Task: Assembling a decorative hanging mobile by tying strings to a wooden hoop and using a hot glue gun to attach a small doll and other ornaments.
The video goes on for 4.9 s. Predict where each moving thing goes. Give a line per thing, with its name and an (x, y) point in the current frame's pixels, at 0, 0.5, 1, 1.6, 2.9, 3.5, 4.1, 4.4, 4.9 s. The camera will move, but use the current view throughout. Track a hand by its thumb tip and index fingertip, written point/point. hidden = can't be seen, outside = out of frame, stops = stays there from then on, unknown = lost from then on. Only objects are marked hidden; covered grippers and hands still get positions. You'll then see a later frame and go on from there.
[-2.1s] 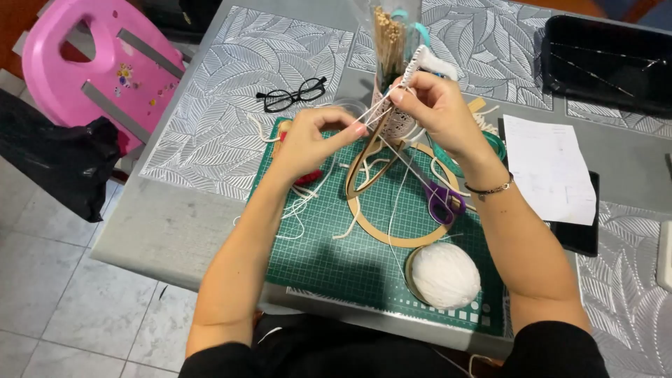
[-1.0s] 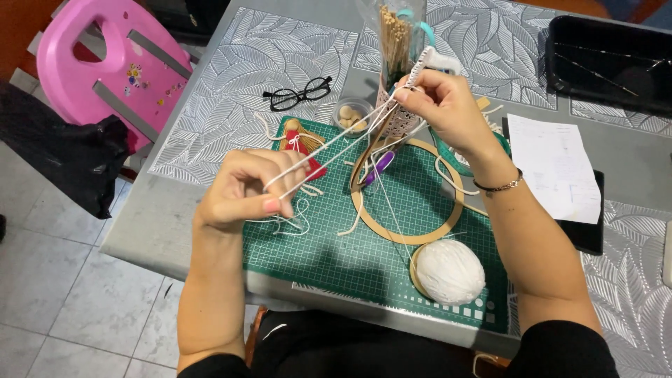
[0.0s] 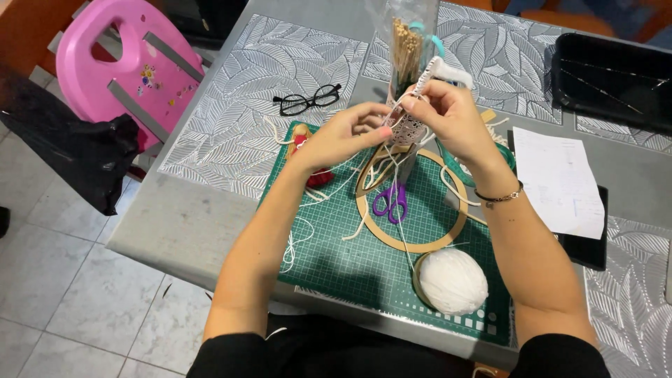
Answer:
white yarn strand: (391, 121) (354, 145) (330, 165) (382, 142) (409, 106) (425, 117) (435, 102) (393, 101) (378, 106)
left hand: (390, 134)/(395, 112) (323, 181)/(322, 181) (261, 229)/(257, 231) (352, 156)/(339, 109) (390, 106)/(385, 116) (392, 122)/(376, 98) (360, 87)/(364, 83) (382, 114)/(374, 104) (378, 131)/(376, 124)
right hand: (396, 102)/(400, 104) (399, 107)/(401, 107) (405, 104)/(405, 102) (398, 103)/(397, 102) (438, 99)/(444, 65) (446, 143)/(448, 108) (527, 105)/(510, 120) (427, 206)/(425, 195) (401, 224)/(408, 216)

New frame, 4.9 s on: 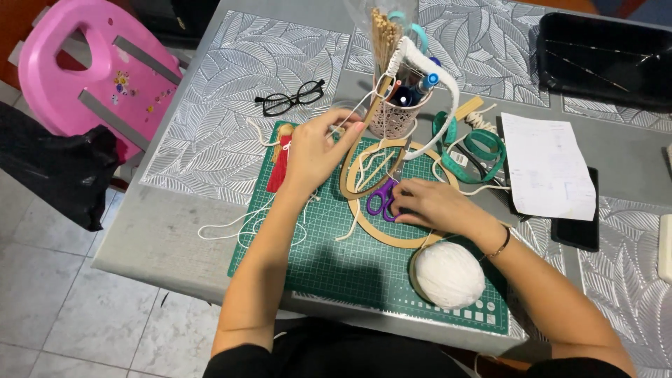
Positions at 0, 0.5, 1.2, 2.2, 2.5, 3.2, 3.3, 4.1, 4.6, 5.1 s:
white yarn strand: (362, 103) (365, 108) (369, 99) (379, 76) (385, 79) (387, 76) (387, 75) (390, 84) (398, 80) (372, 86)
purple-handled scissors: (387, 192) (486, 183) (503, 160) (511, 155) stops
left hand: (364, 128)/(362, 121) (367, 137)/(366, 132) (371, 123)/(364, 110) (341, 80)/(347, 85) (382, 73)/(379, 67) (378, 67)/(374, 77) (378, 68)/(375, 77) (371, 105)/(367, 101) (397, 107)/(390, 122) (354, 84)/(345, 95)
right hand: (394, 220)/(401, 211) (532, 175)/(517, 160) (471, 167)/(466, 148) (415, 97)/(416, 100) (392, 100)/(394, 72) (396, 80)/(394, 80) (396, 82)/(395, 83) (396, 98)/(395, 95) (408, 88)/(405, 88) (387, 89)/(402, 91)

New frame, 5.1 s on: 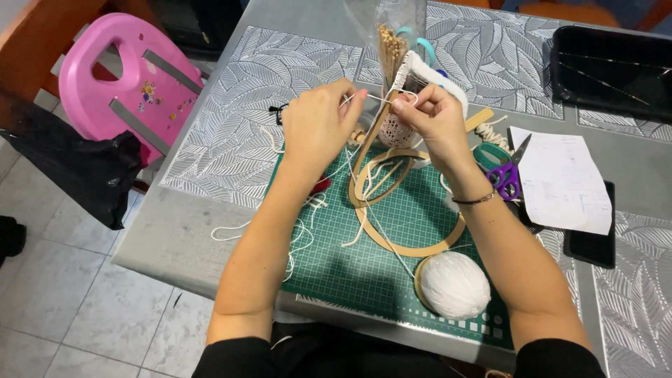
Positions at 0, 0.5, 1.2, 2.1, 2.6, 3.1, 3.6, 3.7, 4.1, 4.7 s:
white yarn strand: (381, 99) (403, 96) (393, 96) (388, 98) (394, 95) (386, 102) (399, 105) (398, 105) (396, 108) (386, 103)
left hand: (363, 96)/(355, 107) (395, 93)/(394, 91) (388, 114)/(387, 115) (379, 108)/(372, 100) (390, 100)/(387, 102) (393, 117)/(399, 105) (399, 101)/(403, 94) (398, 102)/(404, 96) (401, 107)/(408, 100) (386, 108)/(384, 105)
right hand: (396, 102)/(411, 104) (395, 100)/(412, 102) (392, 100)/(409, 100) (397, 103)/(404, 99) (394, 107)/(401, 88) (393, 110)/(394, 105) (394, 114)/(386, 116) (388, 116)/(382, 117) (391, 118)/(385, 116) (386, 118)/(388, 119)

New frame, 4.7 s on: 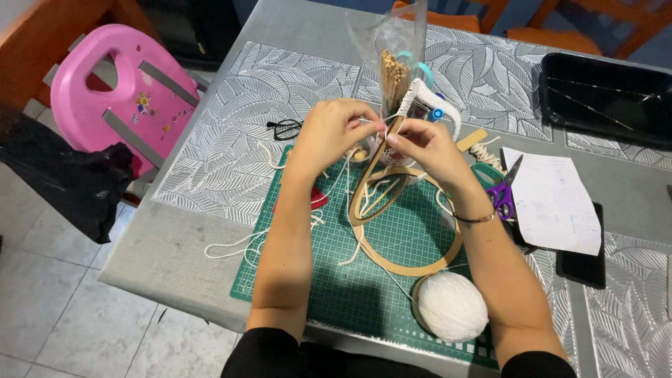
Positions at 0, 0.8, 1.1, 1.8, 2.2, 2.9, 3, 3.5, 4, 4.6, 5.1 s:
white yarn strand: (384, 124) (395, 122) (401, 120) (408, 123) (409, 125) (405, 121) (405, 123) (427, 121) (517, 130) (393, 139) (426, 139)
left hand: (385, 130)/(382, 126) (391, 123)/(402, 115) (395, 122)/(405, 109) (400, 128)/(403, 113) (401, 127)/(405, 113) (396, 121)/(394, 116) (397, 121)/(392, 120) (380, 120)/(379, 116) (384, 116)/(377, 117) (382, 121)/(378, 118) (375, 120)/(376, 116)
right hand: (384, 139)/(386, 139) (399, 133)/(407, 129) (402, 129)/(413, 128) (408, 130)/(422, 120) (416, 126)/(424, 121) (412, 125)/(414, 125) (416, 125)/(415, 130) (501, 114)/(496, 139) outside (396, 145)/(405, 134) (457, 151)/(464, 156)

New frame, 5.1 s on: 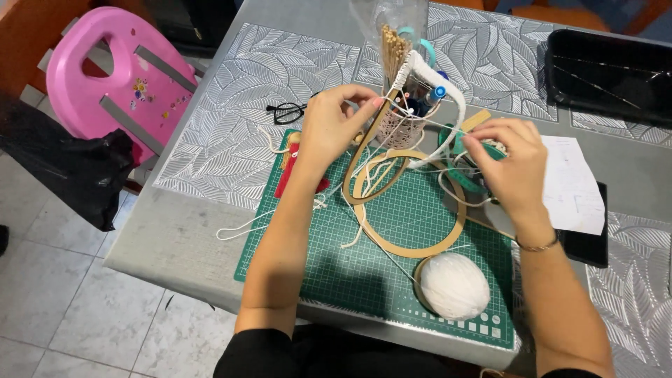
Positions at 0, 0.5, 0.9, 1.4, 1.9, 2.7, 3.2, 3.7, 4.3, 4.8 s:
white yarn strand: (430, 123) (449, 161) (399, 113) (430, 121) (411, 120) (393, 108) (389, 104) (405, 120) (392, 110) (399, 115)
right hand: (463, 135)/(470, 140) (576, 155)/(580, 163) (399, 134)/(413, 115) (490, 145)/(492, 149) (595, 179)/(580, 187) (406, 130)/(418, 133) (399, 122)/(403, 122) (432, 138)/(439, 133) (396, 142)/(420, 121) (449, 188)/(442, 170)

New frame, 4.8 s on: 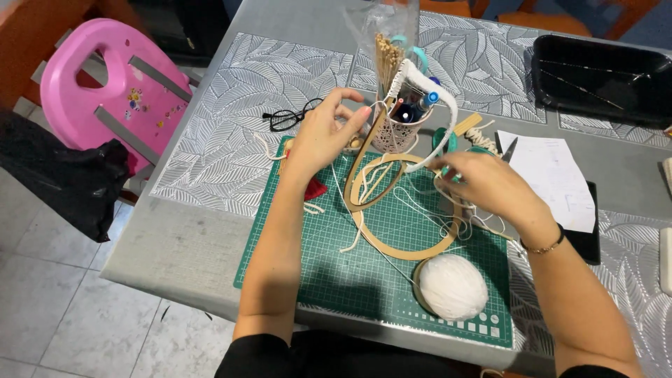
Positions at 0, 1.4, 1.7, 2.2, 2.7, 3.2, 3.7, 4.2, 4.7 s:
white yarn strand: (393, 119) (385, 92) (384, 91) (375, 123) (391, 115) (397, 103) (399, 107) (386, 101) (387, 101)
left hand: (368, 111)/(363, 101) (347, 79)/(346, 86) (344, 83)/(346, 94) (366, 91)/(372, 84) (390, 121)/(382, 92) (393, 104)/(382, 110) (392, 102)/(381, 113) (367, 102)/(373, 87) (381, 109)/(389, 99)
right hand: (443, 189)/(435, 172) (411, 102)/(414, 107) (408, 104)/(409, 108) (371, 166)/(365, 148) (398, 117)/(402, 114) (408, 105)/(405, 101) (404, 119)/(393, 127) (390, 111)/(393, 106) (391, 104)/(415, 98)

